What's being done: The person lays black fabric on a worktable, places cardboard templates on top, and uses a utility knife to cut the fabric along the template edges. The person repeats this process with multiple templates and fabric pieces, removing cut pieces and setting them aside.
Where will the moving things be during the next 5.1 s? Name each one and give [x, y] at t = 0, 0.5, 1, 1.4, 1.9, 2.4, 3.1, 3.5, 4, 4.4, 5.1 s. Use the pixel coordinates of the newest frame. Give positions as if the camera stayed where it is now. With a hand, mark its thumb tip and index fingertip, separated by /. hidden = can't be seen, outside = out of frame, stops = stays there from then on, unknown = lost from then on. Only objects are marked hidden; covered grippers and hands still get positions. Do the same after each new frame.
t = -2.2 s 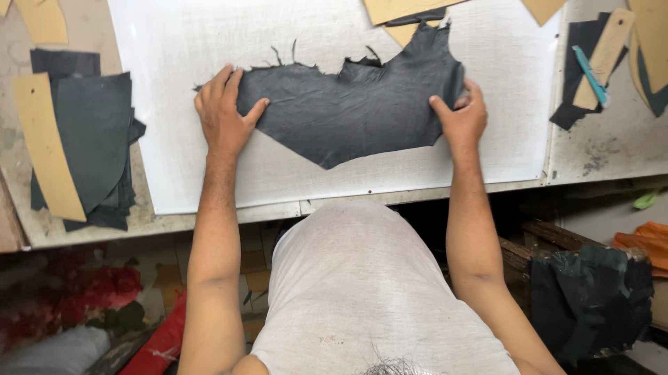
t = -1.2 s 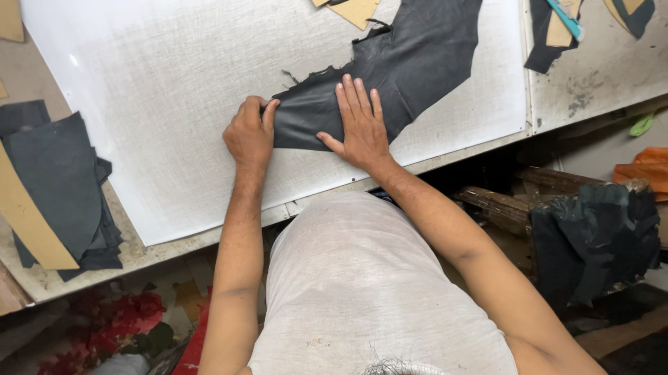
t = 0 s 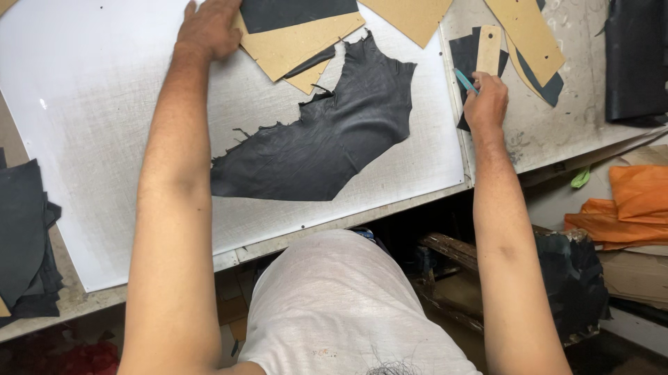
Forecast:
large ragged black leather piece: [324, 146] [324, 146] [324, 146] [324, 146] [324, 146] [324, 146] [205, 170] [245, 164] [274, 163] [244, 178] [216, 191]
teal utility knife: [466, 82] [459, 114] [374, 189] [389, 183] [367, 166] [360, 166] [400, 126] [375, 139] [382, 142] [400, 142] [404, 113]
wide cardboard template with pointed tip: [308, 77] [205, 62] [62, 149] [323, 168] [291, 160] [288, 166] [251, 86] stops
left hand: [236, 27]/outside [192, 39]/[170, 29] [74, 159]/[52, 154] [221, 181]/[216, 168] [238, 188]/[234, 175] [230, 187]/[225, 174] [101, 170]/[68, 158] [235, 186]/[196, 156] [277, 176]/[243, 137] [348, 212]/[332, 154] [184, 178]/[150, 151]
right hand: [472, 92]/[475, 77] [451, 122]/[454, 108] [366, 178]/[355, 169] [363, 180]/[370, 159] [340, 165]/[351, 144] [342, 169]/[349, 145] [372, 126]/[379, 113] [364, 149]/[367, 134] [370, 138]/[383, 147] [391, 136]/[391, 136] [381, 117]/[379, 108]

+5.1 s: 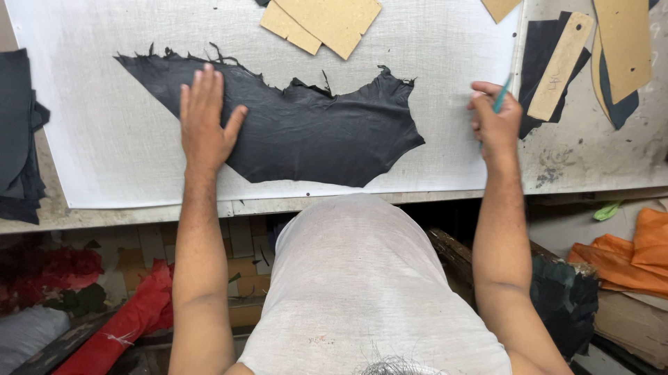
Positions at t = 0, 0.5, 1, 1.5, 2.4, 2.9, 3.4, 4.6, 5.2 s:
large ragged black leather piece: [297, 130] [305, 119] stops
teal utility knife: [501, 96] [516, 70] [646, 115] [619, 128] [438, 148] [440, 174] [438, 172] [459, 114] [457, 86]
arc-shaped cardboard template: [598, 83] [598, 83] [598, 83] [590, 67] [418, 79] [364, 115] [361, 102] [357, 130] [341, 112]
long rectangular cardboard template: [624, 47] [624, 47] [624, 47] [619, 42] [565, 44] stops
curved dark green leather strip: [619, 107] [619, 107] [619, 107] [628, 97] [570, 90] stops
left hand: [252, 112]/[225, 75] [234, 90]/[208, 62] [241, 84]/[221, 61] [237, 89]/[214, 60] [270, 122]/[262, 100] [292, 127]/[316, 98] [275, 112]/[281, 99] [268, 90]/[260, 65] [284, 109]/[254, 64]
right hand: [471, 96]/[471, 86] [494, 70]/[496, 58] [627, 116]/outside [630, 98]/[631, 94] [419, 138]/[422, 121] [453, 151]/[441, 135] [418, 166]/[425, 154] [432, 112]/[468, 86] [423, 87]/[445, 69]

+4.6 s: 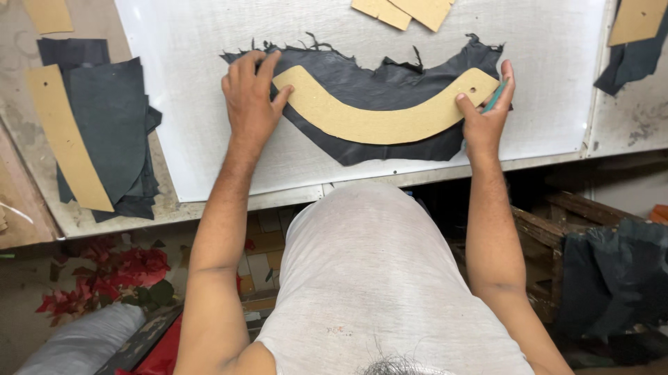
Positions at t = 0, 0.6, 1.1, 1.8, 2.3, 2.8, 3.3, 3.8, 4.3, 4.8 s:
large ragged black leather piece: [371, 96] [371, 96] [371, 96] [373, 149] [370, 143] stops
teal utility knife: [494, 98] [491, 66] [488, 96] [493, 53] [487, 73] [487, 84] [490, 82] [497, 83] [331, 48] hidden
arc-shaped cardboard template: [381, 126] [365, 107] [368, 118] [363, 118] [366, 107] [368, 112] [362, 115] [360, 114] [311, 96] [311, 96]
left hand: [291, 92]/[282, 68] [308, 109]/[277, 68] [313, 114]/[284, 67] [311, 115]/[280, 70] [310, 112]/[277, 70] [312, 112]/[278, 69] [313, 116]/[277, 73] [318, 115]/[283, 74] [305, 114]/[276, 79] [311, 119]/[276, 80]
right hand: [463, 98]/[503, 66] [452, 72]/[476, 50] [458, 97]/[473, 84] [469, 65]/[483, 65] [458, 82]/[482, 56] [455, 92]/[478, 68] [456, 92]/[475, 69] [464, 92]/[482, 71] [344, 62]/[334, 42] [277, 52]/[259, 50]

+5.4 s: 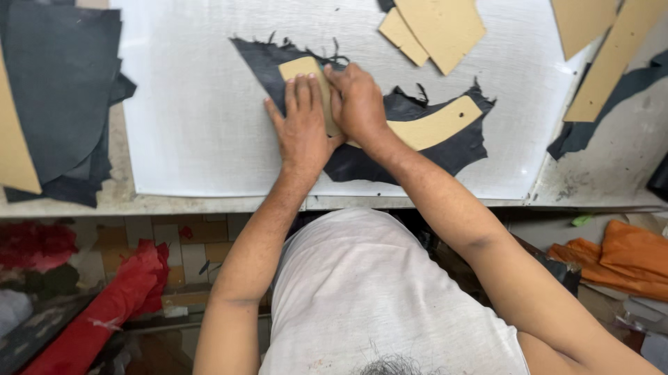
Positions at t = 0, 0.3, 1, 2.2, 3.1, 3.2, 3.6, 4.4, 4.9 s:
large ragged black leather piece: [417, 158] [417, 158] [417, 158] [417, 158] [417, 158] [417, 158] [417, 158] [417, 158] [435, 185]
teal utility knife: hidden hidden [414, 150] hidden [474, 152] [484, 142] hidden hidden [492, 165]
arc-shaped cardboard template: [407, 133] [407, 133] [407, 133] [407, 133] [407, 133] [407, 133] [407, 133] [407, 133] [430, 148]
left hand: [345, 145]/[309, 83] [348, 144]/[308, 82] [348, 136]/[315, 80] [378, 121]/[404, 145] [391, 131]/[436, 122] [392, 128]/[434, 123] [397, 120]/[431, 116] [394, 115]/[447, 103] [358, 141]/[363, 103]
right hand: [335, 94]/[327, 77] [420, 131]/[405, 123] [414, 171]/[412, 166] [370, 160]/[359, 142] [431, 157]/[418, 151] [444, 154]/[429, 148] [508, 100]/[495, 92] [503, 114]/[489, 107] [473, 170]/[473, 155]

